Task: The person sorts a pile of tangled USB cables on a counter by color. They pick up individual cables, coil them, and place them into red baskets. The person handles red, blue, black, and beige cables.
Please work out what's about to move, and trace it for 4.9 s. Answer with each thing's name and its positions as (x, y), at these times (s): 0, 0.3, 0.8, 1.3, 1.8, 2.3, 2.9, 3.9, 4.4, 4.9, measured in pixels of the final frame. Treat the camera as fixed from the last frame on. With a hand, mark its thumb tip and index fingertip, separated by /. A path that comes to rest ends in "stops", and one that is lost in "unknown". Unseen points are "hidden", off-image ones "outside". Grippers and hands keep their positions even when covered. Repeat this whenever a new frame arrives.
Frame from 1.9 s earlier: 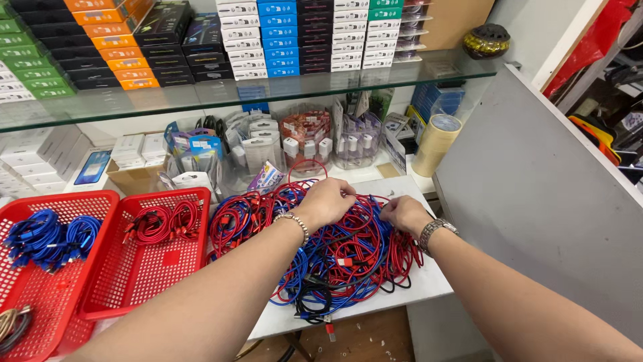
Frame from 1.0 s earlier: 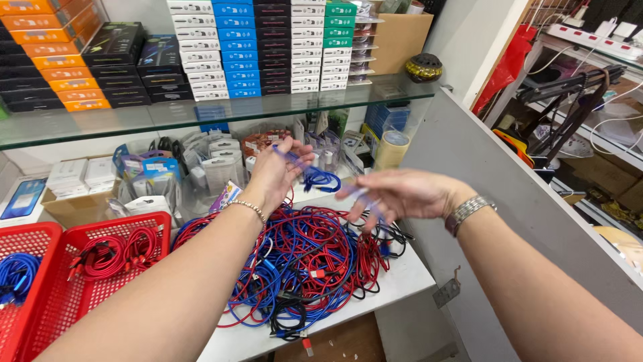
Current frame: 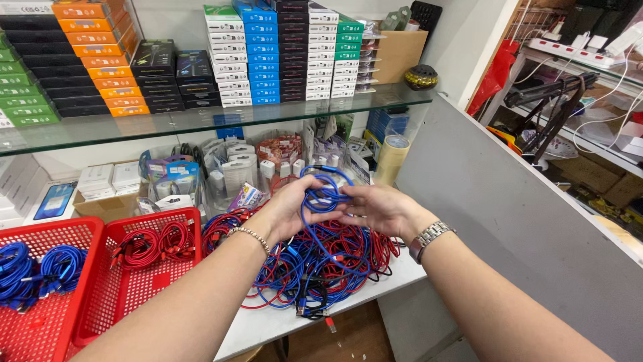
blue USB cable: (323, 199) (334, 180) (313, 193) (309, 207) (327, 195) (341, 220) (322, 187) (317, 212) (290, 204) (294, 190)
left hand: (316, 181)/(332, 186) (289, 222)/(296, 217) (305, 151)/(315, 165) (319, 176)/(309, 186) (268, 151)/(265, 154) (323, 196)/(308, 201) (305, 161)/(313, 170) (278, 165)/(284, 166) (275, 182)/(277, 187) (278, 185)/(279, 201)
right hand: (341, 185)/(334, 191) (381, 159)/(370, 170) (334, 171)/(323, 180) (329, 188)/(320, 201) (349, 213)/(350, 225) (345, 199)/(339, 207) (328, 189)/(308, 192) (366, 211)/(361, 223) (345, 172)/(341, 186) (332, 196)/(329, 187)

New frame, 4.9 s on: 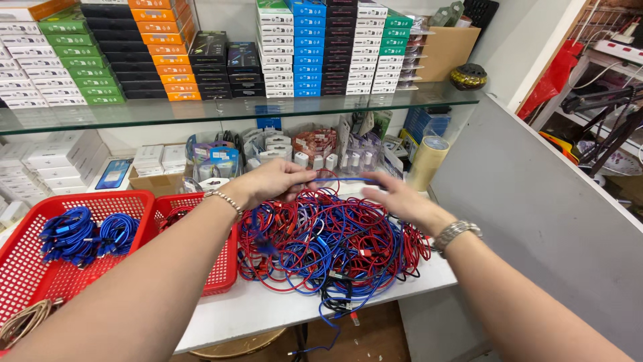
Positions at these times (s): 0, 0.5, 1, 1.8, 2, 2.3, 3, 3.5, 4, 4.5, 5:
blue USB cable: (332, 181) (339, 166) (380, 142) (364, 195) (359, 169) (371, 181) (366, 195) (335, 158) (358, 180) (343, 180) (359, 191)
left hand: (317, 174)/(316, 191) (329, 121)/(343, 125) (344, 157)/(350, 184) (365, 164)/(377, 187) (352, 133)/(367, 141) (360, 180)/(357, 203) (365, 193)/(356, 212) (350, 162)/(341, 169) (349, 145)/(354, 154) (350, 167)/(356, 174) (366, 166)/(371, 189)
right hand: (369, 190)/(365, 182) (362, 181)/(349, 186) (421, 125)/(415, 131) (409, 170)/(404, 175) (361, 221)/(350, 231) (412, 169)/(405, 176) (405, 189)/(395, 197) (350, 223)/(338, 232) (377, 196)/(370, 196) (346, 210)/(345, 194) (368, 179)/(358, 180)

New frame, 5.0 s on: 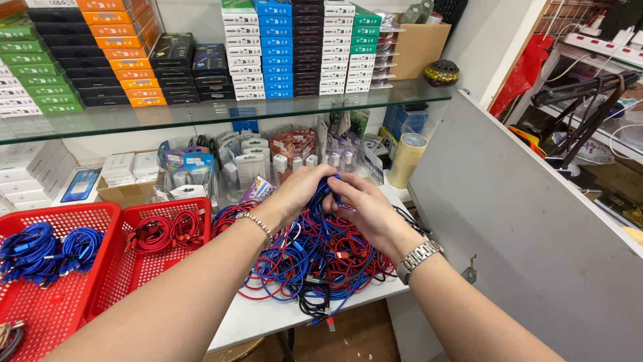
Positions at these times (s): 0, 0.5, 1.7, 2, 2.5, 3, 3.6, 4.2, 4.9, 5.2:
blue USB cable: (325, 193) (333, 189) (124, 218) (76, 233) (80, 238) (85, 244) stops
red USB cable: hidden hidden hidden hidden hidden hidden (291, 207) (283, 163) (332, 143) (320, 157)
left hand: (333, 167)/(339, 191) (329, 188)/(329, 180) (102, 225)/(104, 227) (59, 237)/(62, 237) (63, 235)/(55, 235) (160, 189)/(162, 188) (278, 232)/(266, 234) (276, 134)/(278, 142) (273, 173)/(277, 174) (300, 142)/(311, 144)
right hand: (333, 180)/(325, 181) (338, 182)/(345, 183) (148, 210)/(148, 214) (97, 221)/(100, 221) (84, 222)/(98, 216) (166, 194)/(172, 192) (309, 203)/(306, 206) (271, 180)/(263, 194) (406, 109)/(388, 115) (311, 182)/(304, 180)

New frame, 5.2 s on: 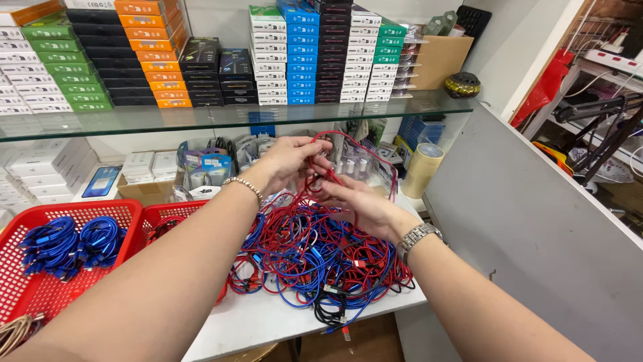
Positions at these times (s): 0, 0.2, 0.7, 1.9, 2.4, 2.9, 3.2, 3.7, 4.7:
red USB cable: (337, 161) (327, 179) (330, 168) (371, 214) (386, 232) (380, 204) (393, 193) (391, 168) (345, 187)
left hand: (318, 145)/(328, 148) (303, 145)/(316, 152) (288, 118)/(301, 124) (377, 208)/(380, 216) (364, 198)/(365, 217) (375, 192)/(377, 170) (378, 180)/(374, 183) (376, 169)/(372, 186) (356, 168)/(366, 177)
right hand: (328, 186)/(320, 183) (349, 173)/(342, 182) (377, 178)/(369, 196) (389, 224)/(384, 231) (400, 232)/(389, 242) (391, 222)/(366, 229) (402, 196)/(374, 202) (403, 174)/(393, 184) (362, 210)/(341, 224)

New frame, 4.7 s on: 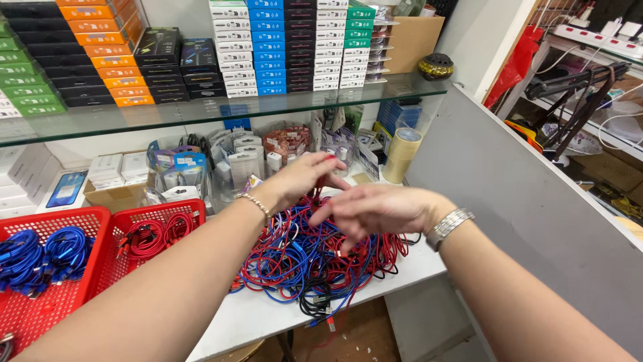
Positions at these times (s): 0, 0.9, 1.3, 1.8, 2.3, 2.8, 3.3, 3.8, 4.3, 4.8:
red USB cable: (323, 181) (342, 180) (328, 163) (352, 181) (337, 195) (328, 163) (341, 190) (330, 171) (333, 193) (254, 200)
left hand: (334, 160)/(345, 169) (333, 180)/(337, 204) (332, 135)/(338, 134) (349, 140)/(361, 152) (347, 186)/(336, 211) (346, 148)/(348, 159) (334, 152)/(340, 164) (338, 166)/(342, 177) (338, 173)/(344, 191) (246, 197)/(240, 194)
right hand: (340, 203)/(320, 219) (380, 165)/(373, 175) (332, 216)/(316, 228) (379, 180)/(372, 183) (380, 179)/(367, 185) (332, 217)/(319, 225) (366, 203)/(360, 207) (344, 185)/(331, 185) (346, 186)/(343, 191) (268, 196)/(264, 192)

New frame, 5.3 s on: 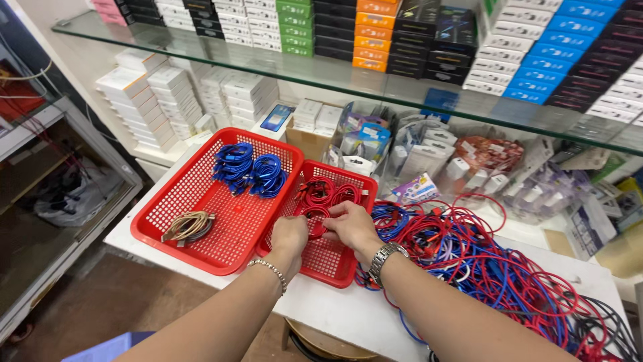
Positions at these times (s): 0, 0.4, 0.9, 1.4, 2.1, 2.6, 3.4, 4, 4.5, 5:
red USB cable: hidden hidden hidden hidden (580, 352) (554, 251) (529, 269) hidden hidden hidden
dark gray USB cable: hidden hidden hidden hidden outside outside (582, 309) outside outside outside
left hand: (302, 221)/(309, 230) (304, 228)/(298, 228) (370, 196)/(360, 187) (521, 243)/(515, 234) (584, 316)/(577, 322) (513, 219)/(520, 228) (533, 257)/(518, 252) (602, 298)/(601, 268) outside (502, 270)/(511, 263)
right hand: (328, 221)/(330, 214) (304, 228)/(303, 225) (371, 205)/(360, 206) (596, 283)/(587, 276) (576, 345)/(577, 342) (599, 271)/(588, 270) (604, 309)/(595, 311) outside outside/(619, 276) outside

